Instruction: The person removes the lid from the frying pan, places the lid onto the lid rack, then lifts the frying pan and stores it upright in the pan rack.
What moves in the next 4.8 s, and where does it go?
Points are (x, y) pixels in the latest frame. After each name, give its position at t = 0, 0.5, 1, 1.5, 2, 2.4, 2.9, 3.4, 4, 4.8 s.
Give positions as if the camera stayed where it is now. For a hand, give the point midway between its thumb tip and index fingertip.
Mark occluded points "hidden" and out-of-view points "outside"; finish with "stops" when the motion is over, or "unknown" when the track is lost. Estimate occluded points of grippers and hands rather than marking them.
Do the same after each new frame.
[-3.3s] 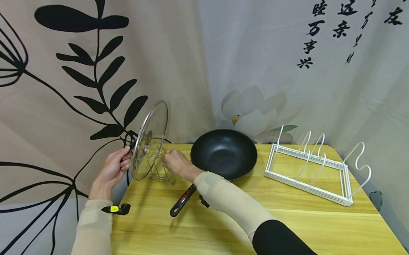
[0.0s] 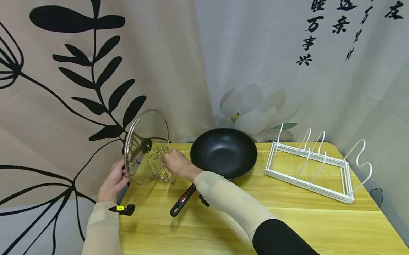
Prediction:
left hand: (126, 158) (129, 156) (129, 156) (129, 153) (126, 153) (115, 148) (106, 141) (106, 137) (117, 137) (152, 144)

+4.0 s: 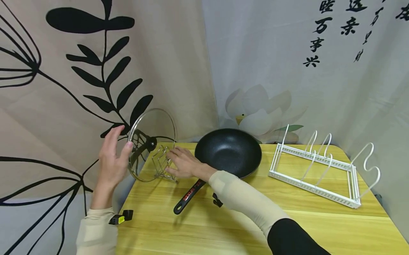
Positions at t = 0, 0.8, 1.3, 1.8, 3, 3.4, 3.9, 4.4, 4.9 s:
left hand: (125, 134) (158, 142) (172, 151) (184, 164) (191, 184) (192, 186) (190, 188) (193, 188) (195, 189)
right hand: (162, 161) (169, 165) (179, 168) (189, 172) (226, 169) (236, 169) (243, 168) (246, 169) (248, 169)

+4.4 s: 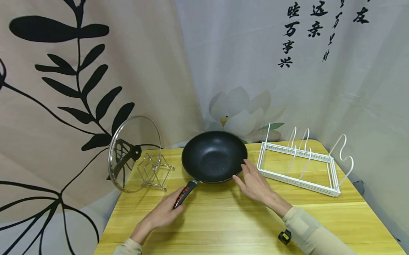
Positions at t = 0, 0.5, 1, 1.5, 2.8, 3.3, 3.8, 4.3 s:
left hand: (182, 194) (185, 194) (184, 195) (186, 196) (190, 199) (192, 200) (194, 201) (197, 203)

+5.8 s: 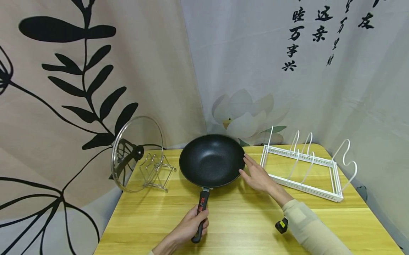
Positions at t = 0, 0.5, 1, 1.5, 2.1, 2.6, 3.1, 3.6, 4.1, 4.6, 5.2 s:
left hand: (205, 210) (206, 211) (208, 211) (211, 210) (215, 209) (218, 209) (221, 208) (224, 208) (225, 209) (225, 210) (217, 202)
right hand: (238, 164) (238, 164) (235, 169) (234, 169) (235, 167) (235, 166) (235, 165) (236, 164) (235, 163) (235, 164) (230, 171)

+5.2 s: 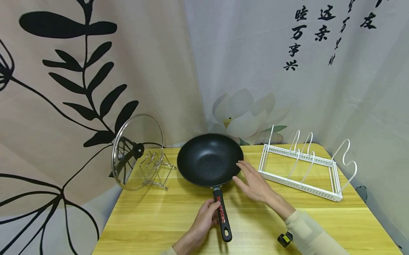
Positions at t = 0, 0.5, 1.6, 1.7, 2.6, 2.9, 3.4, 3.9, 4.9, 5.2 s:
left hand: (217, 201) (213, 198) (223, 210) (225, 211) (228, 212) (228, 213) (230, 216) stops
right hand: (231, 170) (228, 179) (218, 191) (217, 191) (209, 190) (208, 189) (205, 191) stops

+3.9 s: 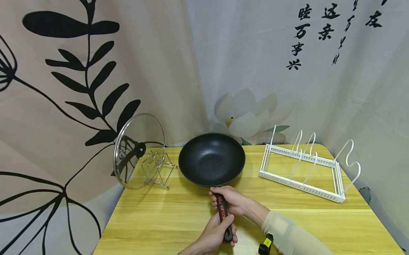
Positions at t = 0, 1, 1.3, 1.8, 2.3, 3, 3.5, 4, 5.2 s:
black frying pan: (212, 160) (212, 160) (212, 160) (212, 160) (211, 160) (213, 156) (215, 151) (218, 146) (234, 131)
left hand: (231, 216) (231, 218) (231, 219) (230, 221) (229, 221) (230, 223) (232, 222) (234, 222) (243, 213)
right hand: (206, 192) (206, 191) (205, 191) (205, 192) (204, 192) (205, 190) (207, 188) (210, 186) (222, 178)

